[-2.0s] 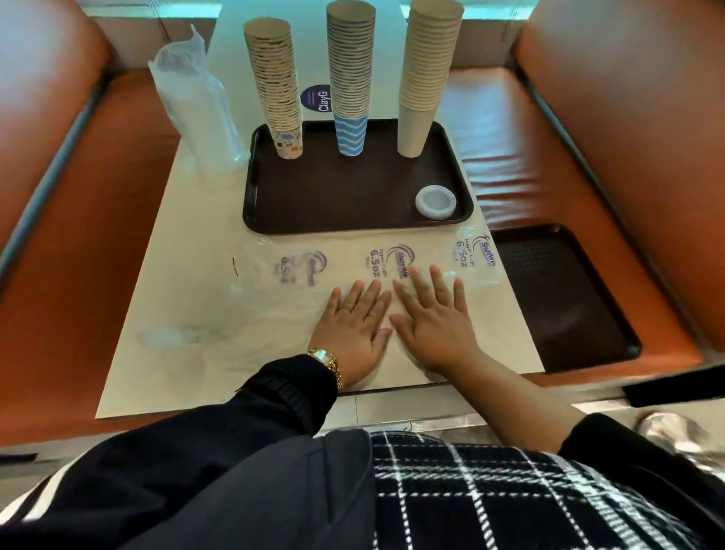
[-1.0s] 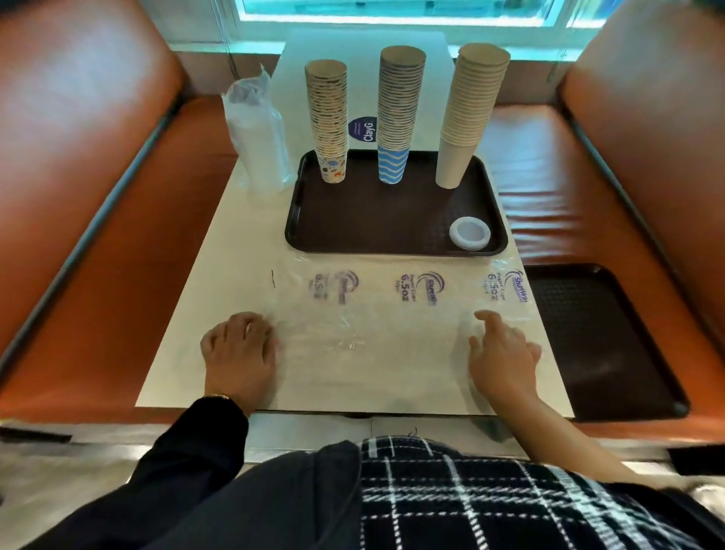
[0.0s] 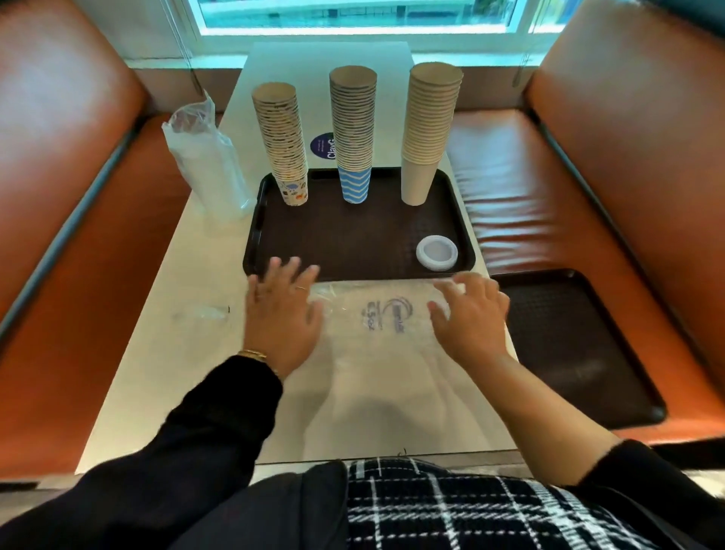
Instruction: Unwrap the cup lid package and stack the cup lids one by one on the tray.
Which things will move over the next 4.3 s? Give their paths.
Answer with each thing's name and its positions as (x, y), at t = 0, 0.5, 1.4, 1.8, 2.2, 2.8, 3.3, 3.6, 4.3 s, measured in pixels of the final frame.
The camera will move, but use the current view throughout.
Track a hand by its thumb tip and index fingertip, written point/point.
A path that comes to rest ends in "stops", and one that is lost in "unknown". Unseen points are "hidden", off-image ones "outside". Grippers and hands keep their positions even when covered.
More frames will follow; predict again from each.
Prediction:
clear printed plastic cup wrapper: (365, 315) (366, 418) stops
stack of cup lids in a plastic sleeve: (210, 164) (210, 164) (210, 164) (206, 155) (194, 133) (364, 339) (397, 369) (412, 394) (390, 377)
left hand: (315, 303)/(310, 269) (359, 335)/(353, 301) (236, 198)/(161, 170) (226, 177)/(190, 162) (213, 167)/(167, 142) (381, 380)/(325, 330) (393, 421)/(328, 345) (408, 324)/(388, 315) (364, 360)/(360, 324)
right hand: (432, 303)/(437, 284) (431, 326)/(430, 291) (254, 222)/(274, 172) (199, 200)/(215, 167) (186, 182)/(192, 141) (359, 406)/(366, 338) (420, 415)/(425, 330) (439, 311)/(421, 321) (428, 372)/(401, 348)

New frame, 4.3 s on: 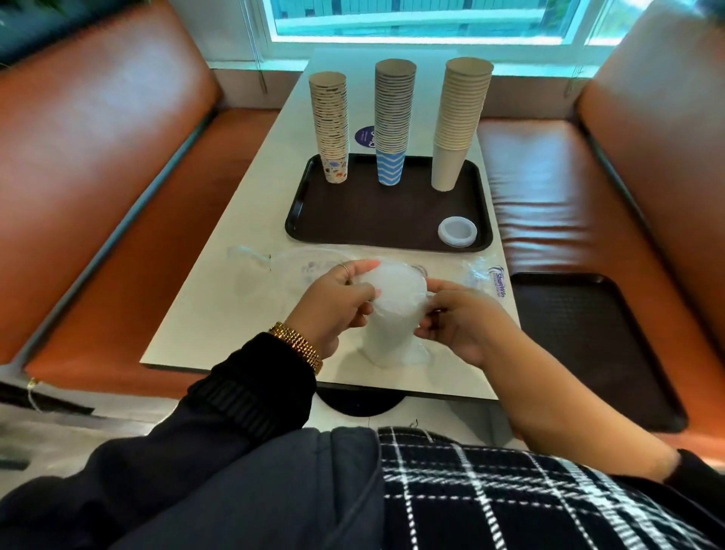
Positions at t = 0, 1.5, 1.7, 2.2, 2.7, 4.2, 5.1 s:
left hand: (373, 288)/(374, 263) (397, 293)/(385, 274) (397, 295)/(384, 274) (398, 298)/(387, 276) (357, 287)/(352, 259) (409, 359)/(349, 281) (406, 342)/(387, 290)
right hand: (428, 311)/(407, 289) (410, 308)/(431, 277) (417, 320)/(423, 295) (401, 282)/(398, 286) (390, 290)/(388, 278) (390, 295)/(388, 282) (420, 336)/(421, 323)

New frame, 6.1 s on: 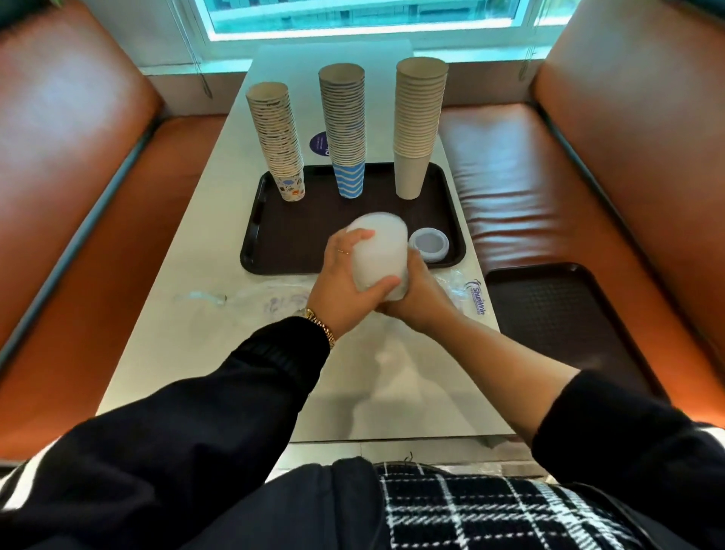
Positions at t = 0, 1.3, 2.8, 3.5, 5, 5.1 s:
white plastic cup lid: hidden (372, 231) (424, 244) hidden (426, 251) hidden
white plastic cup lid: hidden hidden (387, 239) (376, 245) (430, 230) (428, 236)
left hand: (395, 279)/(369, 233) (403, 270)/(340, 215) (405, 271)/(349, 221) (401, 274)/(339, 221) (401, 274)/(354, 236) (400, 273)/(353, 235)
right hand: (367, 307)/(393, 248) (367, 261)/(352, 203) (415, 258)/(412, 227) (366, 256)/(369, 240) (426, 220)/(430, 217) (426, 225)/(430, 221)

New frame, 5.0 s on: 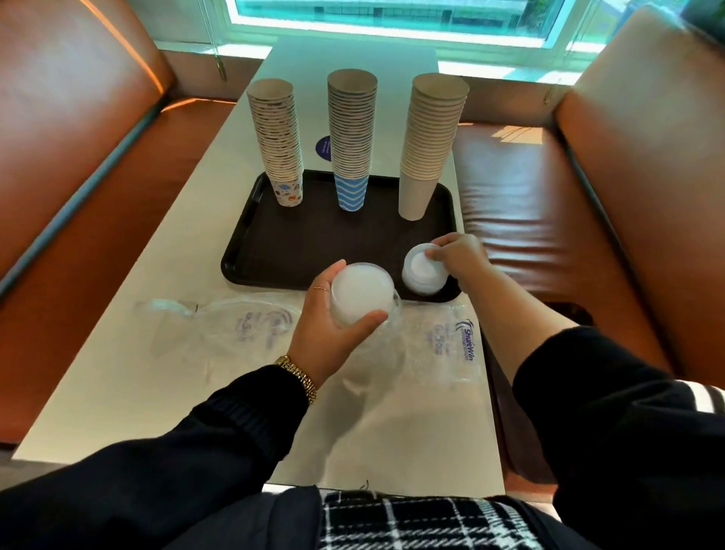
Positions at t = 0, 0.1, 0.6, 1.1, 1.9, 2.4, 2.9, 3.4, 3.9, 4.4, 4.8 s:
white plastic cup lid: (426, 263) (423, 269) (423, 272) (420, 272) (423, 278) (423, 278) (423, 278) hidden hidden hidden hidden
white plastic cup lid: (362, 291) (364, 290) (361, 289) (359, 290) (347, 300) (340, 308) (405, 237) (429, 272) (421, 269) (419, 271) (427, 272)
right hand: (425, 249)/(429, 245) (424, 253)/(428, 249) (421, 259)/(420, 248) (414, 272)/(412, 252) (354, 310)/(355, 278) (352, 299)/(356, 265) (419, 215)/(421, 204) (438, 260)/(439, 246) (408, 285)/(408, 244) (415, 289)/(401, 265) (434, 233)/(430, 204)

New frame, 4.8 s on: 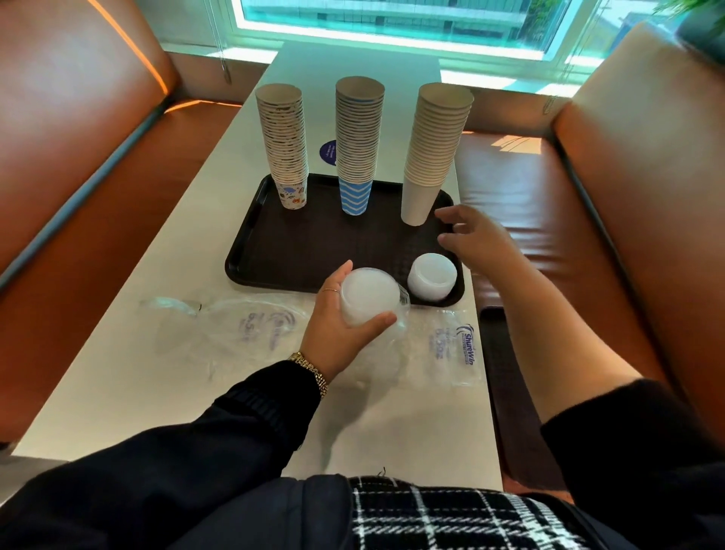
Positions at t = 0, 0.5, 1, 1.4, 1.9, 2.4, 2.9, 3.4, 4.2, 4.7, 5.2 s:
white plastic cup lid: (369, 295) (365, 301) (363, 302) (364, 287) (441, 254) (427, 267) (416, 268) (431, 276) stops
white plastic cup lid: hidden hidden hidden hidden (369, 302) (371, 301) (370, 299) (369, 298) (361, 308) (383, 270) (443, 258)
left hand: (391, 316)/(348, 263) (394, 328)/(356, 272) (392, 323)/(360, 277) (396, 320)/(352, 273) (392, 323)/(351, 272) (395, 325)/(351, 274) (393, 323)/(351, 271) (394, 326)/(349, 270) (390, 327)/(353, 279) stops
right hand: (438, 238)/(434, 210) (351, 321)/(360, 280) (355, 318)/(348, 256) (372, 289)/(365, 270) (443, 245)/(446, 236) (427, 251)/(441, 242) (404, 293)/(392, 251) (405, 256)/(404, 222) (354, 315)/(356, 275) (391, 260)/(389, 244) (446, 247)/(449, 240)

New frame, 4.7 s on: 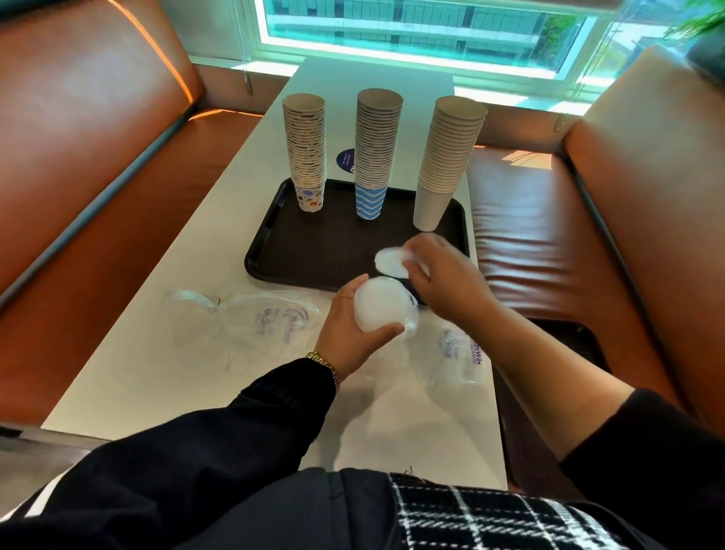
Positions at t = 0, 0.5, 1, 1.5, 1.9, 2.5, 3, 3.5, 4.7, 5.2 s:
stack of cup lids in a plastic sleeve: (383, 308) (383, 308) (383, 309) (383, 307) (374, 317) (370, 326) (380, 321) stops
white plastic cup lid: (400, 263) (455, 259) (447, 267) (442, 266) (442, 266) (442, 266) (442, 266) hidden hidden hidden
white plastic cup lid: (382, 302) (383, 300) (382, 301) (382, 300) (375, 303) (369, 305) (382, 286) (392, 271) (442, 263) (436, 262)
left hand: (400, 328)/(362, 278) (400, 326)/(364, 276) (401, 326)/(363, 275) (402, 327)/(359, 272) (403, 337)/(364, 287) (402, 334)/(363, 293) stops
right hand: (406, 258)/(404, 244) (457, 251)/(460, 245) (431, 253)/(447, 224) (418, 268)/(423, 235) (362, 324)/(362, 278) (361, 333)/(350, 273) (384, 307)/(369, 261) (393, 275)/(389, 261) (428, 285)/(426, 242) (402, 265)/(405, 228)

